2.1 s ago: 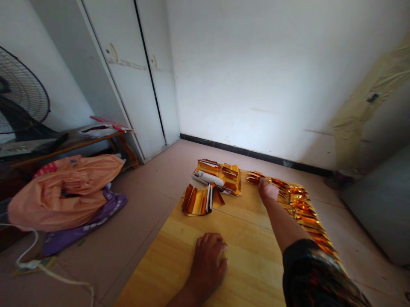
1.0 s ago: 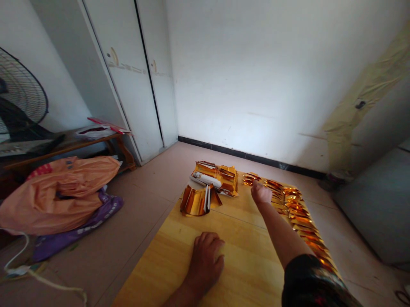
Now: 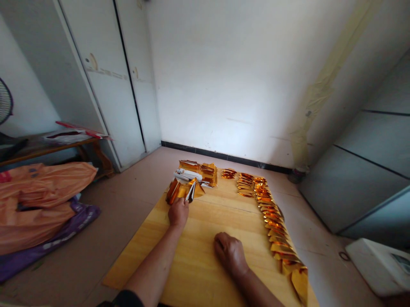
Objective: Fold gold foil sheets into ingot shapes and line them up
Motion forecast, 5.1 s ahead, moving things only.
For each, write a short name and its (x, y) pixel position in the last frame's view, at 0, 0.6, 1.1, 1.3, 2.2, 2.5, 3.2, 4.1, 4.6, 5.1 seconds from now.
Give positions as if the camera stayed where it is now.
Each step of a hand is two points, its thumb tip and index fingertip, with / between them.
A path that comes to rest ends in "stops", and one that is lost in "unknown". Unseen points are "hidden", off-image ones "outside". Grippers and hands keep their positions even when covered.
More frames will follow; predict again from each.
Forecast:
gold foil sheet with white back: (182, 194) (181, 197) (187, 210) (204, 209) (208, 217) (213, 229) (212, 229) (213, 233) (209, 222) (211, 223)
left hand: (186, 201)/(186, 203) (182, 204)/(184, 204) (190, 212)/(192, 216) (205, 217)/(205, 217) (208, 231)/(209, 227) (198, 224)/(201, 215) (198, 224)/(204, 213) (201, 233)/(212, 232) (196, 220)/(205, 211) (203, 224)/(208, 218)
right hand: (218, 241)/(216, 246) (219, 240)/(216, 245) (213, 240)/(212, 235) (216, 227)/(211, 223) (225, 222)/(223, 214) (222, 231)/(224, 203) (220, 238)/(221, 221) (223, 244)/(219, 244) (218, 219)/(218, 221) (218, 216)/(219, 219)

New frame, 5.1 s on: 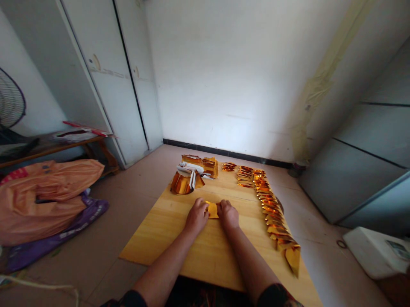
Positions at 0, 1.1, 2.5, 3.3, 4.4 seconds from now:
left hand: (205, 212)/(210, 206) (213, 214)/(213, 215) (207, 226)/(212, 226) (205, 225)/(211, 226) (212, 223)/(214, 216)
right hand: (219, 204)/(220, 207) (221, 214)/(220, 219) (216, 219)/(220, 217) (229, 220)/(221, 215) (225, 221)/(220, 219)

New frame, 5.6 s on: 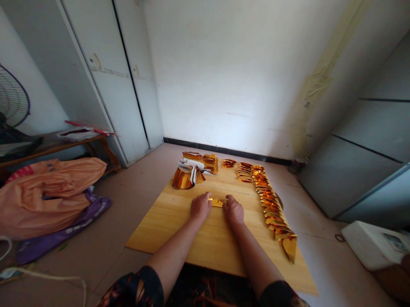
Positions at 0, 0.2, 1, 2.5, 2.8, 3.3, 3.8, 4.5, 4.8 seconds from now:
gold foil sheet with white back: (217, 203) (217, 203) (217, 203) (217, 203) (217, 202) (226, 206) stops
left hand: (209, 201)/(210, 194) (210, 201)/(210, 195) (211, 203)/(209, 203) (207, 205)/(210, 198) (207, 206)/(212, 200) (217, 209)/(220, 210) (221, 212)/(221, 215) (218, 204)/(220, 206) (218, 205)/(219, 205)
right hand: (227, 203)/(226, 198) (227, 203)/(225, 199) (223, 203)/(224, 204) (228, 204)/(224, 200) (227, 205)/(224, 201) (232, 213)/(230, 215) (234, 215)/(232, 218) (235, 210)/(232, 210) (235, 209)/(233, 211)

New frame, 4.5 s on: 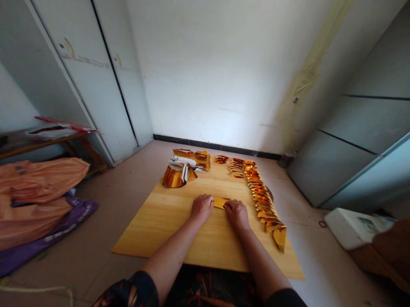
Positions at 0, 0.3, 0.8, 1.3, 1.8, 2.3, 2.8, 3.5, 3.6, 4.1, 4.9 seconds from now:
gold foil sheet with white back: (219, 203) (219, 203) (220, 203) (219, 202) (219, 203) (219, 204) (219, 204) (219, 207) (220, 208) (220, 207) (219, 213)
left hand: (211, 201)/(213, 202) (211, 202)/(212, 202) (212, 203)/(213, 204) (215, 205)/(212, 204) (210, 205)/(212, 204) (208, 207)/(212, 204) (210, 210)/(212, 210) (209, 211)/(211, 210) (209, 211)/(213, 205) (209, 211)/(214, 204) (206, 217)/(214, 214)
right hand: (227, 205)/(224, 206) (227, 205)/(226, 207) (228, 205)/(226, 206) (221, 206)/(226, 207) (228, 208)/(227, 207) (230, 206)/(227, 205) (231, 209)/(227, 211) (229, 214)/(228, 212) (229, 214)/(228, 207) (227, 214)/(229, 207) (233, 222)/(226, 218)

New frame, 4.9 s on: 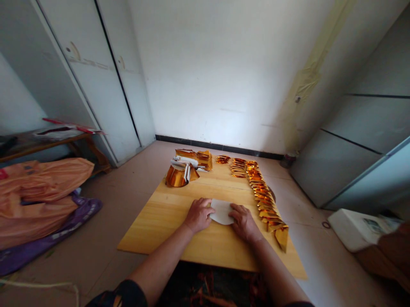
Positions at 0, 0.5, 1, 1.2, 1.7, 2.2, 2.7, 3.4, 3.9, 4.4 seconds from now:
left hand: (208, 217)/(216, 214) (215, 212)/(214, 214) (213, 212)/(217, 197) (213, 212)/(218, 197) (212, 211)/(216, 202) (214, 210)/(215, 211) (214, 216)/(215, 217) (214, 221)/(215, 217) (212, 216)/(210, 215) (211, 223)/(213, 218)
right hand: (235, 221)/(228, 218) (231, 214)/(230, 217) (232, 212)/(226, 195) (232, 210)/(226, 202) (230, 205)/(226, 206) (228, 214)/(227, 214) (227, 217)/(225, 217) (226, 223)/(225, 218) (220, 224)/(221, 222) (220, 222)/(218, 221)

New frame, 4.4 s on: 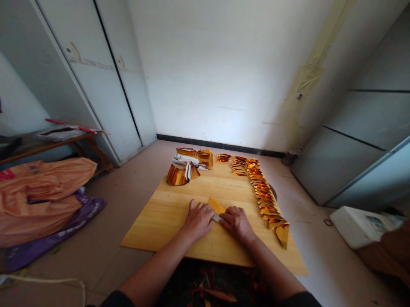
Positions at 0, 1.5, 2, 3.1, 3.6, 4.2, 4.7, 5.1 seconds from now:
right hand: (221, 220)/(219, 218) (224, 216)/(225, 218) (228, 217)/(223, 214) (218, 225)/(216, 225) (217, 221)/(216, 224) (218, 221)/(216, 223) stops

